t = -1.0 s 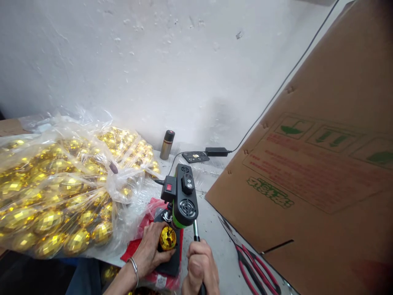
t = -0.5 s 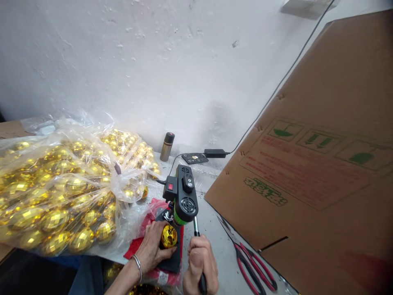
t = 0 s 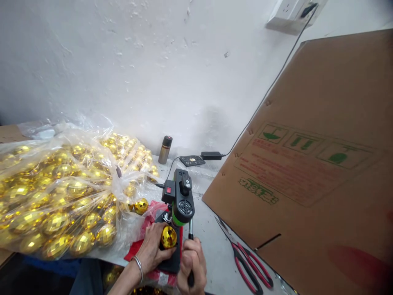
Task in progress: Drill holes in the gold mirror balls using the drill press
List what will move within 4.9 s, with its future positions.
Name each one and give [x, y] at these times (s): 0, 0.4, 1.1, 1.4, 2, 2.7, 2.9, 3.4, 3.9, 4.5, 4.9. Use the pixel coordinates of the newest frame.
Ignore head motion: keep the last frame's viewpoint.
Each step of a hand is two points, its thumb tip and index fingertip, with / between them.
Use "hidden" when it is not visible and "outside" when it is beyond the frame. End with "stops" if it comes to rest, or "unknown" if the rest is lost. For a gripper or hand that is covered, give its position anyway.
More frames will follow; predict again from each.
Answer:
gold mirror ball: [168, 238] [163, 256] hidden hidden hidden hidden hidden hidden hidden hidden hidden
gold mirror ball: [141, 206] [141, 206] [150, 206] [159, 229] [170, 235] [170, 234] [170, 235] [169, 235] [169, 238] [155, 285] hidden
drill press lever with black grip: [191, 254] [208, 244] [203, 247] [203, 248] [204, 249] [200, 249] [199, 250] [197, 252] [193, 254] [202, 247] [201, 247]
left hand: [171, 246]/[170, 228] [166, 278]/[164, 235] [152, 210]/[148, 198] [158, 227]/[154, 218] [167, 244]/[164, 225] [168, 249]/[168, 228] [168, 249]/[168, 229] [168, 248]/[169, 228] [170, 247]/[170, 227] [145, 226]/[149, 212] [139, 208]/[140, 197]
right hand: [190, 252]/[181, 262] [203, 226]/[195, 244] [197, 236]/[191, 251] [198, 235]/[191, 251] [197, 239]/[190, 254] [197, 246]/[187, 261] [197, 247]/[185, 262] [196, 248]/[184, 260] [192, 253]/[179, 262] [197, 236]/[189, 252] [196, 239]/[190, 256]

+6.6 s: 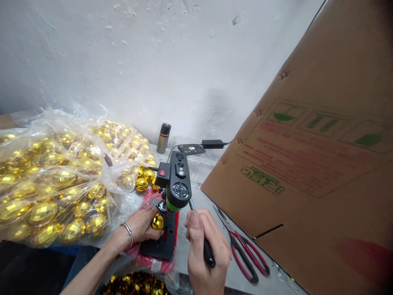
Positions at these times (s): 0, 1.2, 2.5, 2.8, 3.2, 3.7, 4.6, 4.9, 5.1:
gold mirror ball: [157, 221] [162, 224] [160, 221] [160, 222] [156, 225] [157, 226] [148, 260] stops
drill press lever with black grip: [201, 234] [202, 239] [191, 242] [191, 242] [190, 241] [189, 240] [195, 238] [195, 238] [194, 242]
left hand: [158, 232]/[159, 222] [168, 237]/[166, 220] [167, 238]/[166, 222] [168, 238]/[166, 223] [168, 238]/[167, 219] [168, 238]/[167, 219] [155, 228]/[152, 205] unknown
right hand: [194, 215]/[186, 238] [192, 219]/[184, 237] [190, 240]/[176, 256] [189, 240]/[177, 255] unknown

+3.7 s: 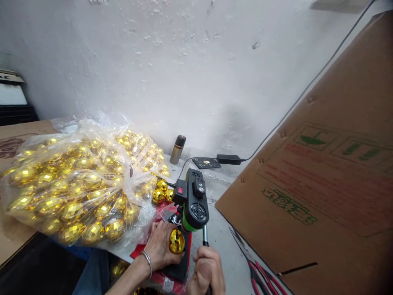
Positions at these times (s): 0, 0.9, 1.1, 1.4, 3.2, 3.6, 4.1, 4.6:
gold mirror ball: [176, 241] [174, 277] [174, 277] [174, 277] hidden hidden hidden hidden
gold mirror ball: [158, 197] [158, 197] [160, 199] [162, 201] [177, 241] stops
drill press lever with black grip: [208, 262] [218, 262] [216, 262] [216, 266] [217, 258] [221, 263] [210, 266] [210, 268]
left hand: [179, 256]/[179, 235] [167, 242]/[165, 217] unknown
right hand: [201, 260]/[190, 274] [214, 243]/[199, 256] [211, 247]/[199, 262] [210, 248]/[198, 265] [224, 287]/[220, 268] [223, 292]/[206, 272] [211, 266]/[196, 278] [209, 267]/[194, 279]

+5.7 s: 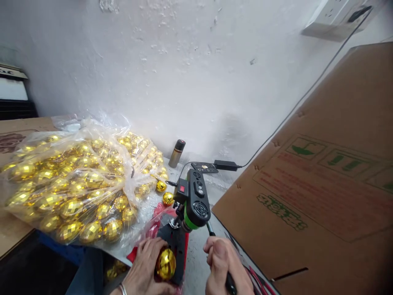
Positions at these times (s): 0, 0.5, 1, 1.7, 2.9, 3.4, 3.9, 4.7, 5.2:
gold mirror ball: [168, 199] [164, 204] [159, 209] [172, 239] [175, 243] [175, 244] [174, 242] [171, 267] hidden
drill press lever with black grip: [221, 261] [220, 259] [220, 257] [219, 260] [209, 265] [205, 265] [202, 265] [215, 261] [213, 263]
left hand: [167, 280]/[168, 241] [171, 197]/[170, 196] [165, 202]/[160, 202] [172, 247]/[171, 228] [175, 257]/[175, 237] [175, 255]/[175, 234] [175, 253]/[175, 232] [156, 218]/[158, 210] [152, 206]/[152, 198]

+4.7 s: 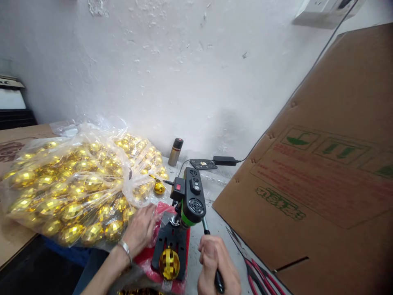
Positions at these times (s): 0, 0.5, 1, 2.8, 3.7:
gold mirror ball: hidden [148, 204] [163, 227] [172, 245] [173, 245]
drill press lever with black grip: [212, 256] [210, 258] [220, 249] [207, 258] [206, 260]
left hand: [156, 218]/[158, 209] [151, 206]/[151, 198] [167, 226]/[162, 218] [174, 257]/[176, 235] [174, 257]/[176, 237]
right hand: [207, 241]/[198, 258] [206, 247]/[199, 268] [211, 229]/[206, 252] [206, 254]/[193, 272] [206, 262]/[192, 277]

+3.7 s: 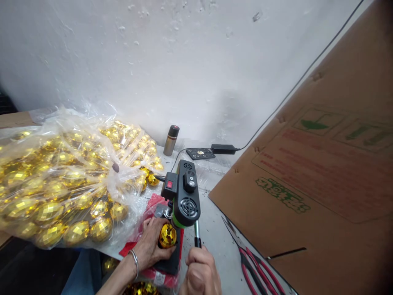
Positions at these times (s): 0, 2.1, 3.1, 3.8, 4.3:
drill press lever with black grip: [199, 264] [212, 259] [209, 265] [200, 266] [199, 266]
right hand: [199, 268]/[184, 281] [206, 240]/[197, 266] [202, 250]/[191, 273] [199, 265]/[183, 278] [197, 266]/[182, 275]

